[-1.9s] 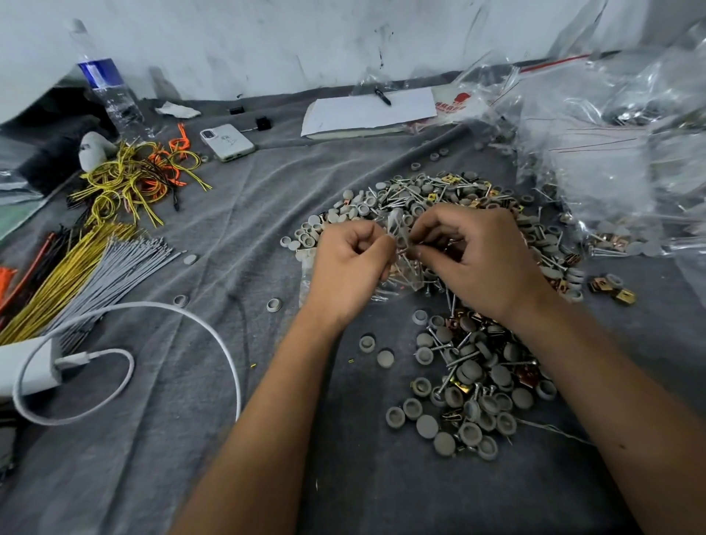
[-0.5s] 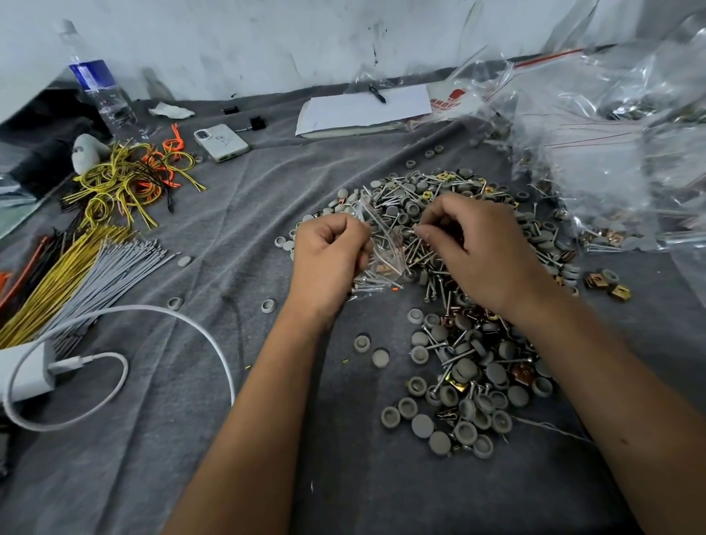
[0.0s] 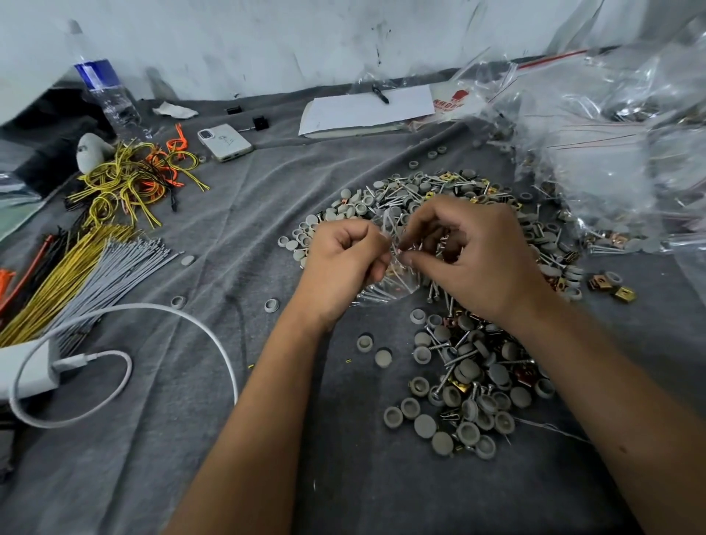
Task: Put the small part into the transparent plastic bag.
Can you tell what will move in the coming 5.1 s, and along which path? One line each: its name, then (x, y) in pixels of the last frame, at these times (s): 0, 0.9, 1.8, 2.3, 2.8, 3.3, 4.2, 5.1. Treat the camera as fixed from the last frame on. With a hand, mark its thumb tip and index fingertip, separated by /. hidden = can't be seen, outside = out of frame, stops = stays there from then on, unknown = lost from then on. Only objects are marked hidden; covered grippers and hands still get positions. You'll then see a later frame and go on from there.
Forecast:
small transparent zip bag: (393, 270) (365, 249) (384, 259) (368, 246) (370, 245) (376, 244) (307, 266) (380, 256)
left hand: (386, 236)/(388, 262) (337, 222)/(345, 239) (377, 232)/(374, 263) (346, 221)/(346, 250) (346, 224)/(343, 250) (356, 233)/(350, 242) (395, 268)/(385, 273) (361, 237)/(375, 232)
right hand: (403, 259)/(409, 238) (389, 288)/(400, 279) (398, 251)/(411, 244) (398, 273)/(393, 250) (393, 281)/(396, 268) (411, 250)/(398, 231) (415, 264)/(403, 251) (403, 292)/(411, 275)

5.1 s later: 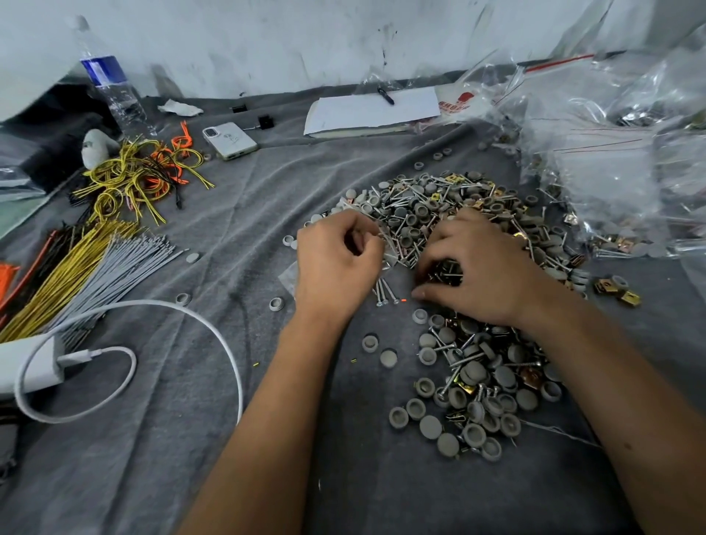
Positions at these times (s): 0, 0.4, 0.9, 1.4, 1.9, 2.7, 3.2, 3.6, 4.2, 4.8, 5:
small transparent zip bag: (386, 256) (393, 249) (399, 253) (398, 252) (390, 248) (400, 258) (399, 234) (404, 246) (404, 259) stops
small copper-colored metal clip: hidden hidden hidden hidden hidden (430, 248) (423, 257) (420, 263) (415, 259) (410, 254) hidden
left hand: (368, 237)/(381, 233) (386, 251)/(367, 195) (394, 248)/(384, 209) (385, 246)/(379, 212) (374, 239)/(367, 211) (422, 262)/(418, 248) (429, 271)/(417, 264) (413, 276)/(411, 274) (396, 261)/(408, 259) (394, 256)/(402, 234) (390, 252)/(401, 232)
right hand: (409, 293)/(417, 276) (419, 245)/(426, 236) (410, 264)/(403, 249) (410, 260)/(416, 242) (456, 447)/(429, 405) (432, 240)/(432, 242) (429, 258)/(425, 253) (428, 265)/(426, 260) (432, 265)/(431, 253) (416, 267)/(410, 247) (417, 258)/(419, 243)

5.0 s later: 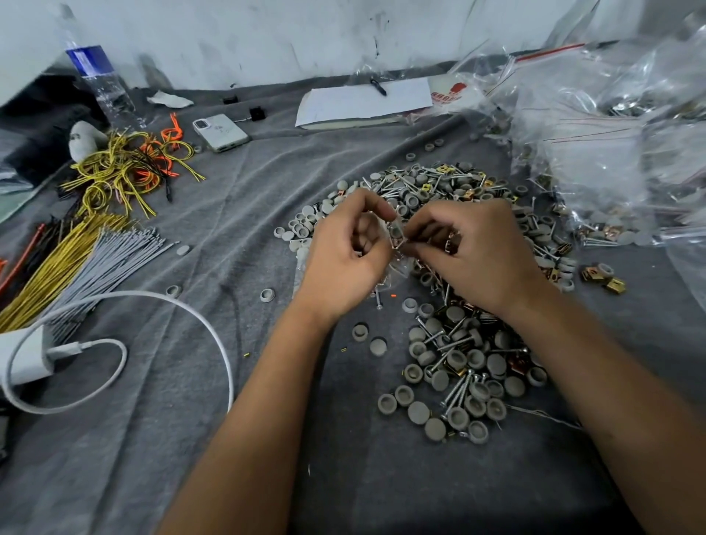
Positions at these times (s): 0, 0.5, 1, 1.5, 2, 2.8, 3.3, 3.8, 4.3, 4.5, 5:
small transparent zip bag: (394, 249) (382, 243) (352, 241) (351, 241) (385, 258) (379, 249) (376, 250) (384, 260) (376, 249) stops
small brass metal part: hidden hidden (382, 251) (386, 241) (391, 230) hidden hidden hidden hidden hidden hidden
left hand: (379, 242)/(391, 221) (364, 220)/(371, 217) (322, 212)/(326, 202) (320, 212)/(327, 205) (370, 237)/(386, 223) (357, 224)/(368, 216) (355, 228)/(367, 216) (366, 237)/(378, 219) (354, 225)/(366, 209) (345, 221)/(358, 206) (347, 224)/(358, 207)
right hand: (407, 248)/(408, 233) (418, 253)/(414, 235) (383, 256)/(386, 231) (379, 230)/(382, 231) (398, 223)/(394, 223) (412, 223)/(411, 214) (404, 266)/(403, 246) (395, 244)/(400, 228) (412, 241)/(408, 223) (403, 239)/(396, 225) (404, 251)/(404, 237)

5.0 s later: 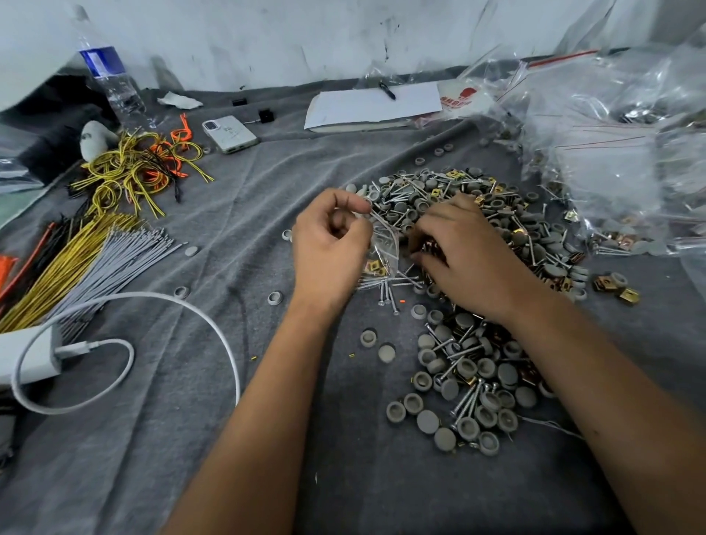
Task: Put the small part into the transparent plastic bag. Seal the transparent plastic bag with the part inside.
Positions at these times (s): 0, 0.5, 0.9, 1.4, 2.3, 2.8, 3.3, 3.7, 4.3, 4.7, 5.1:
small transparent zip bag: (381, 254) (392, 263) (381, 251) (380, 224) (419, 235) (416, 246) (415, 250) (418, 251) (420, 257) stops
left hand: (357, 228)/(369, 211) (379, 240)/(390, 221) (365, 223)/(372, 204) (324, 199)/(323, 190) (416, 220)/(414, 221) (391, 210)/(397, 217) (399, 209)/(401, 205) (405, 209)/(407, 209) (416, 217)/(417, 214) stops
right hand: (414, 256)/(414, 242) (408, 253)/(402, 235) (385, 247)/(396, 237) (413, 191)/(410, 185) (447, 182)/(444, 161) (448, 192)/(442, 188) (432, 197)/(428, 200) (439, 194)/(436, 201) (432, 202)/(427, 205) (428, 206)/(430, 207) (422, 213)/(426, 212)

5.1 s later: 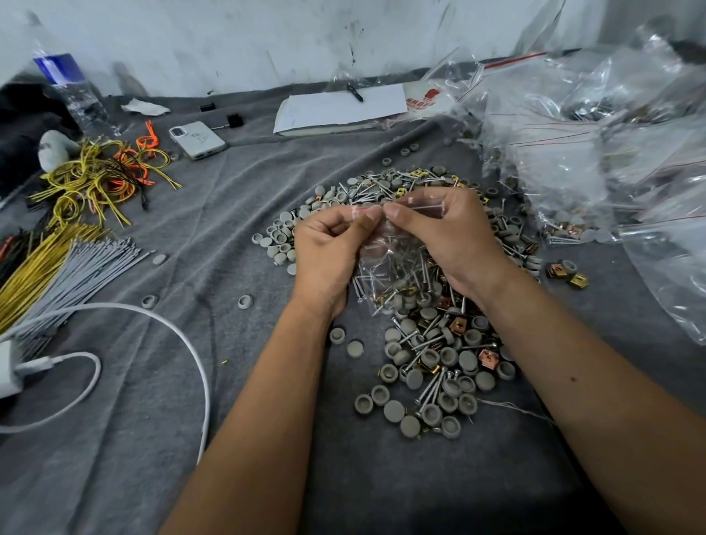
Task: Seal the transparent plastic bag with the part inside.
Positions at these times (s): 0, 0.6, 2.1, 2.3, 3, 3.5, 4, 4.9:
right hand: (384, 211)/(387, 210) (407, 187)/(402, 202) (396, 200)/(395, 200) (393, 202)/(392, 200) (390, 203)/(388, 205) (391, 206)/(387, 207) (388, 210)/(390, 213) (409, 189)/(404, 191)

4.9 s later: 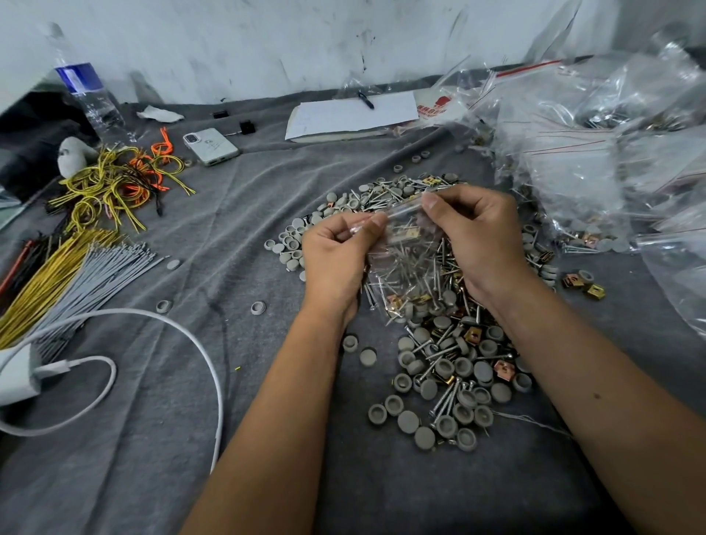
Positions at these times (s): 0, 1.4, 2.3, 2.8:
small transparent zip bag: (402, 258) (388, 245) (416, 182) (531, 157)
left hand: (383, 225)/(386, 223) (339, 198)/(350, 231) (397, 224)/(400, 234) (492, 203)/(491, 208)
right hand: (423, 197)/(419, 200) (403, 221)/(397, 228) (451, 180)/(440, 198) (560, 157)/(549, 181)

